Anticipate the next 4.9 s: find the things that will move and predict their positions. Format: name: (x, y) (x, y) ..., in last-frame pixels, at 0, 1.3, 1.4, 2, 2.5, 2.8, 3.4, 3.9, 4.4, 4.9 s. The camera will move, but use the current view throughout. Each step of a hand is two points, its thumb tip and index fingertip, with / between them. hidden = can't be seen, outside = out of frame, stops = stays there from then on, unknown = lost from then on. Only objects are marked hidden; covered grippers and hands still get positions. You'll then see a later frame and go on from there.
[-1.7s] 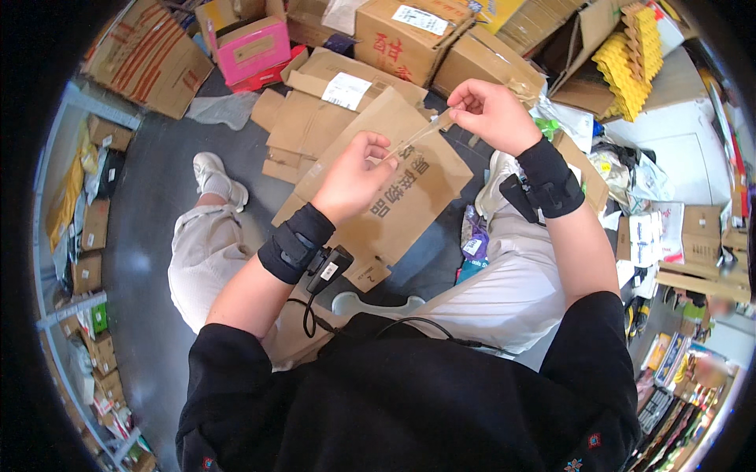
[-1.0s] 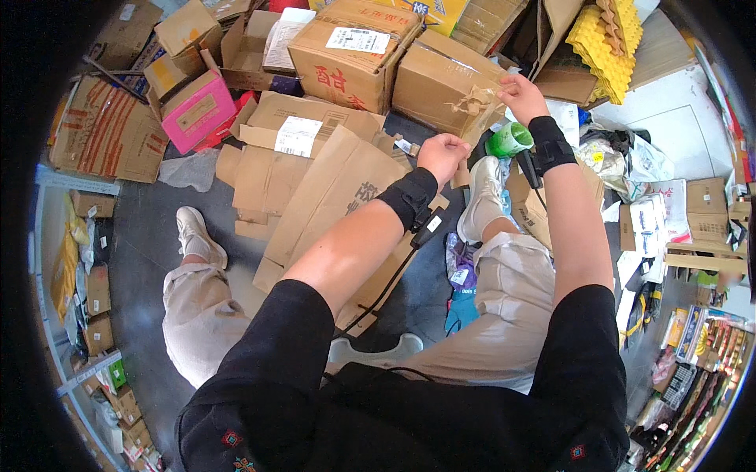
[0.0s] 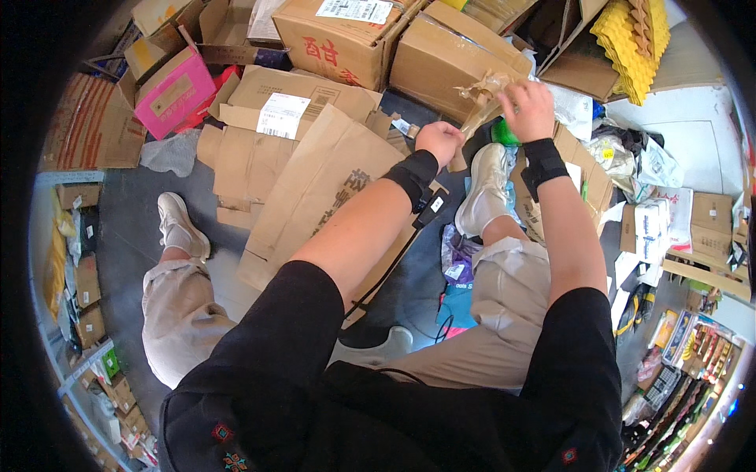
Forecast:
flattened cardboard box with black Chinese characters: (331, 203) (331, 203) (331, 203) (310, 229) (202, 333) (191, 454) (153, 445) (289, 226) (239, 203) (186, 146)
left hand: (463, 136)/(460, 137) (110, 227)/(118, 215) (92, 207)/(104, 216) (80, 237)/(85, 236) (109, 236)/(113, 233) (110, 234)/(116, 232) (65, 257)/(79, 230) (131, 185)/(147, 188) (109, 183)/(128, 169) (88, 207)/(91, 184)
right hand: (502, 94)/(511, 86) (435, 111)/(440, 101) (412, 136)/(409, 120) (408, 119)/(407, 110) (576, 57)/(593, 20) (703, 154)/(724, 120) (447, 239)/(418, 262) (423, 271)/(407, 308) (432, 259)/(425, 291) (419, 130)/(461, 80)

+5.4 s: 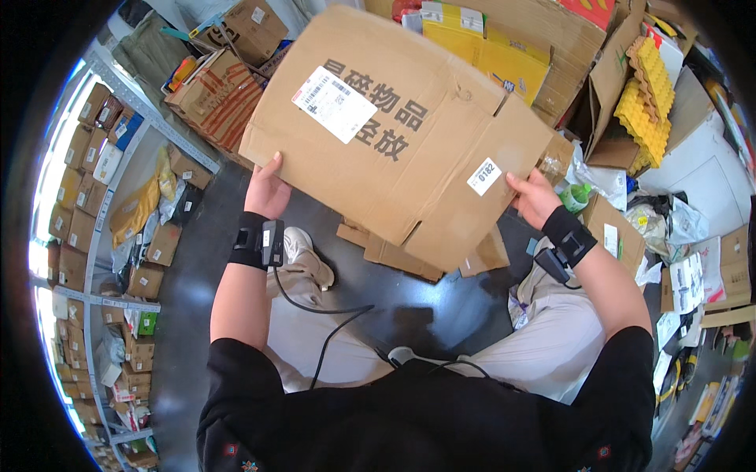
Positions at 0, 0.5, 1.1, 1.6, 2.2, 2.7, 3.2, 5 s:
flattened cardboard box with black Chinese characters: (396, 132) (407, 147) (397, 175) (409, 168) (408, 194) (414, 200) (408, 187) (394, 188)
left hand: (278, 154)/(276, 140) (272, 161)/(280, 156) (289, 166)/(291, 146) (299, 173)/(293, 142) (326, 195)/(314, 168) (306, 187)/(302, 176) (305, 180)/(301, 170) (372, 169)/(377, 163)
right hand: (510, 171)/(506, 160) (528, 167)/(528, 150) (546, 167)/(541, 150) (553, 160)/(543, 149) (523, 197)/(518, 195) (528, 210)/(524, 207) (497, 220)/(498, 218) unknown

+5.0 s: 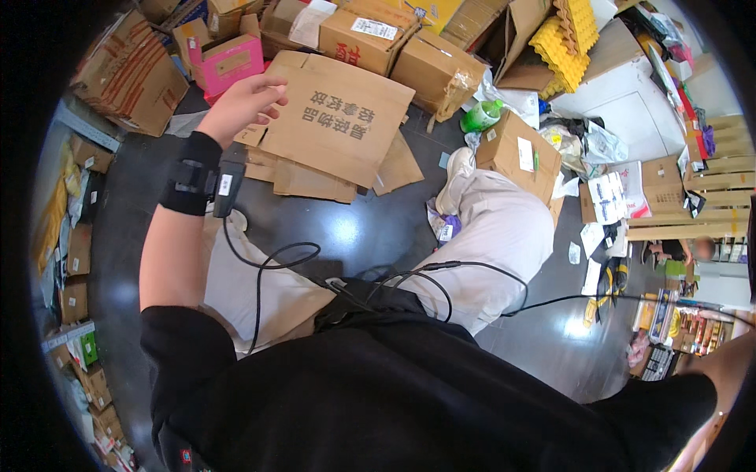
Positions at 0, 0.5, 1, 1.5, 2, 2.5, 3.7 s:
left hand: (282, 87)/(286, 84) (303, 89)/(309, 72) (349, 119)/(342, 122) (373, 121)/(362, 118) (384, 124)/(361, 100) (381, 127)/(368, 115) (370, 143)/(369, 120)

